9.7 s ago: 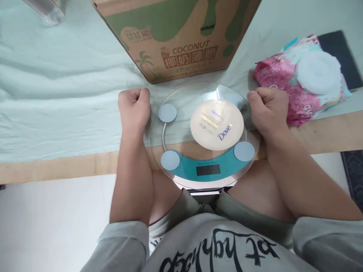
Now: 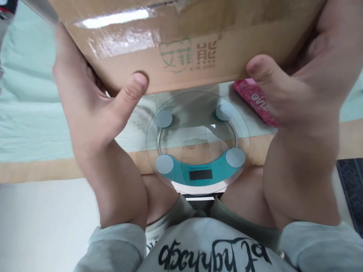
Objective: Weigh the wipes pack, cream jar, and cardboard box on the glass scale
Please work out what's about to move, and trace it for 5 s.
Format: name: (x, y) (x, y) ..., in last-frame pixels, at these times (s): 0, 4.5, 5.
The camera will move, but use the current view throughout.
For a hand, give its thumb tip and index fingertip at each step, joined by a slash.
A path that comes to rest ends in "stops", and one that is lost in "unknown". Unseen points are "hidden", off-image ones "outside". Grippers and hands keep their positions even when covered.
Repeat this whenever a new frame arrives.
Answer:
coconut-print cardboard box: (190, 42) (180, 69) (180, 69)

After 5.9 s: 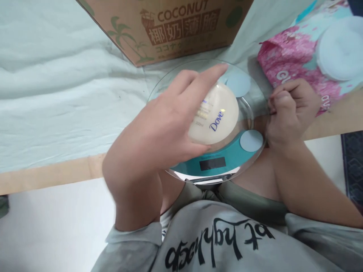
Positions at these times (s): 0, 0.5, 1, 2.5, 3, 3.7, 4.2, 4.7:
pink and blue wet wipes pack: (315, 57) (315, 57) (315, 57) (315, 57) (319, 55) (204, 123) (208, 123) (208, 123)
Dove cream jar: (216, 115) (74, 95) stops
left hand: (223, 144)/(237, 71) (33, 27)/(74, 30) (220, 142)/(206, 72) (53, 23)/(124, 73) (55, 29)/(129, 85) outside/(105, 64) (201, 111)/(190, 107) (139, 62)/(119, 108)
right hand: (275, 95)/(266, 101) (275, 88)/(271, 105) (260, 86)/(265, 99) unknown

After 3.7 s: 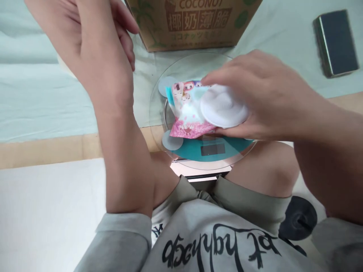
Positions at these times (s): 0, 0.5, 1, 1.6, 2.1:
left hand: outside/(123, 36) (211, 85)/(198, 88) (162, 29)/(134, 71) (166, 59)/(142, 80) (162, 63)/(147, 85)
right hand: (209, 141)/(189, 86) (232, 58)/(258, 85) (297, 20)/(301, 59) (255, 63)/(273, 76) (272, 55)/(271, 68)

